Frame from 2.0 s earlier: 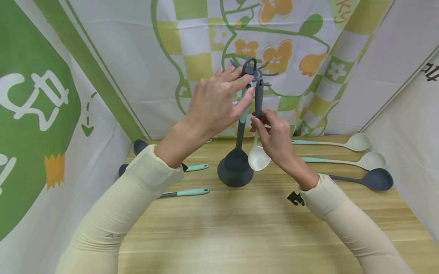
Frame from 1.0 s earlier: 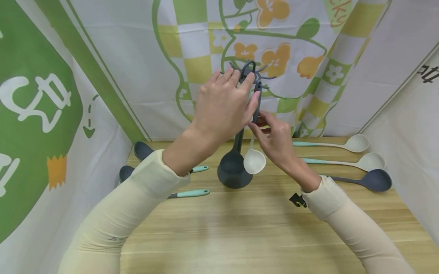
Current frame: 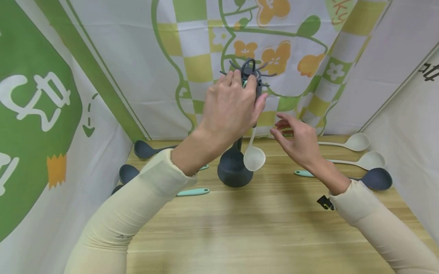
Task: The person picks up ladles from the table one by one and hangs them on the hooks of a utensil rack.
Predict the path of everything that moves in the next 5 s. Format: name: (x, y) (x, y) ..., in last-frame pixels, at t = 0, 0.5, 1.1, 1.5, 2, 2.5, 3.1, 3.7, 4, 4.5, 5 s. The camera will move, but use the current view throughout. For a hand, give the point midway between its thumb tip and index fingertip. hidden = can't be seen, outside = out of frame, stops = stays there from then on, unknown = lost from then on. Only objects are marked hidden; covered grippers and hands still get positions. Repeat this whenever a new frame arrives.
dark ladle with mint handle: (357, 180) (357, 180) (357, 180) (357, 180) (357, 180) (357, 180) (330, 176) stops
right hand: (267, 124) (280, 135) (296, 146) (304, 151) (314, 157) (317, 165) (318, 174) (317, 176) (317, 177) (317, 177) (318, 173)

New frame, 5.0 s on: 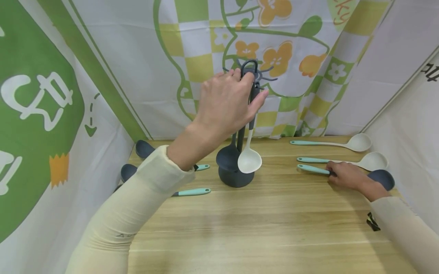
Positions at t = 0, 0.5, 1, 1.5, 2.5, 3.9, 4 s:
dark ladle with mint handle: (333, 174) (334, 171) (335, 168) (340, 164) (354, 157) (363, 154) (360, 153)
right hand: (320, 174) (321, 173) (321, 171) (328, 167) (341, 158) (347, 148) (344, 146)

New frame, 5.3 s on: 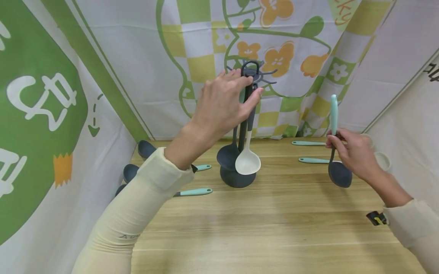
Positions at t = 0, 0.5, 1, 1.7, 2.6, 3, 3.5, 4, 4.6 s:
dark ladle with mint handle: (333, 145) (326, 142) (319, 140) (310, 137) (297, 131) (294, 131) (290, 130) (284, 131) (275, 129)
right hand: (320, 137) (312, 136) (305, 136) (295, 134) (281, 130) (278, 129) (275, 129) (269, 129) (261, 128)

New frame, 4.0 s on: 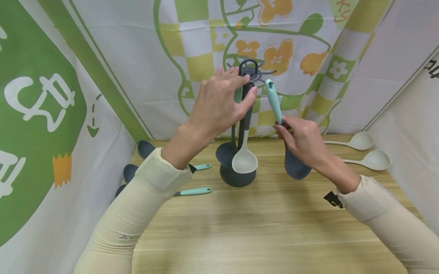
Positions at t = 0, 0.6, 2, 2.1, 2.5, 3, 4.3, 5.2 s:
dark ladle with mint handle: (283, 129) (273, 127) (261, 129) (261, 129) (260, 129) stops
right hand: (269, 128) (260, 127) (250, 125) (250, 125) (252, 127) (265, 126) (289, 134) (311, 140)

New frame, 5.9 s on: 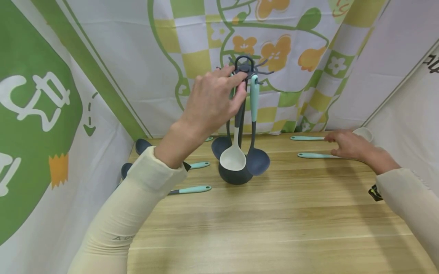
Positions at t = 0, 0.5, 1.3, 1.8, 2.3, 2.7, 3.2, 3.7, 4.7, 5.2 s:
white ladle with mint handle: (335, 156) (335, 156) (336, 156) (336, 156) (335, 155) (334, 155) (335, 152) (336, 150) (353, 139) (360, 136)
left hand: (239, 82) (238, 82) (238, 81) (237, 81) (237, 81) (237, 81) (239, 81) (243, 85) (247, 93) (246, 92)
right hand: (319, 145) (321, 150) (321, 155) (320, 157) (319, 156) (318, 155) (320, 154) (322, 148) (338, 138) (347, 135)

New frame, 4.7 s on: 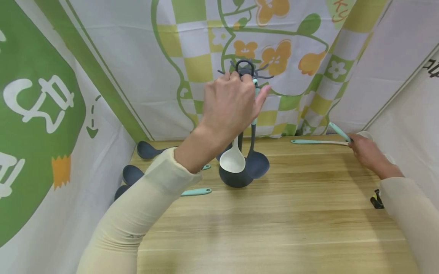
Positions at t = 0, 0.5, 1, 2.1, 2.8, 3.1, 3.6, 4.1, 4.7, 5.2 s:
white ladle with mint handle: (353, 142) (361, 140) (369, 138) (364, 138) (345, 134) (338, 133) (328, 134) (322, 134) (315, 133) (306, 132)
right hand: (339, 141) (347, 139) (355, 137) (352, 131) (333, 128) (326, 128) (316, 130) (310, 130) (303, 129) (293, 129)

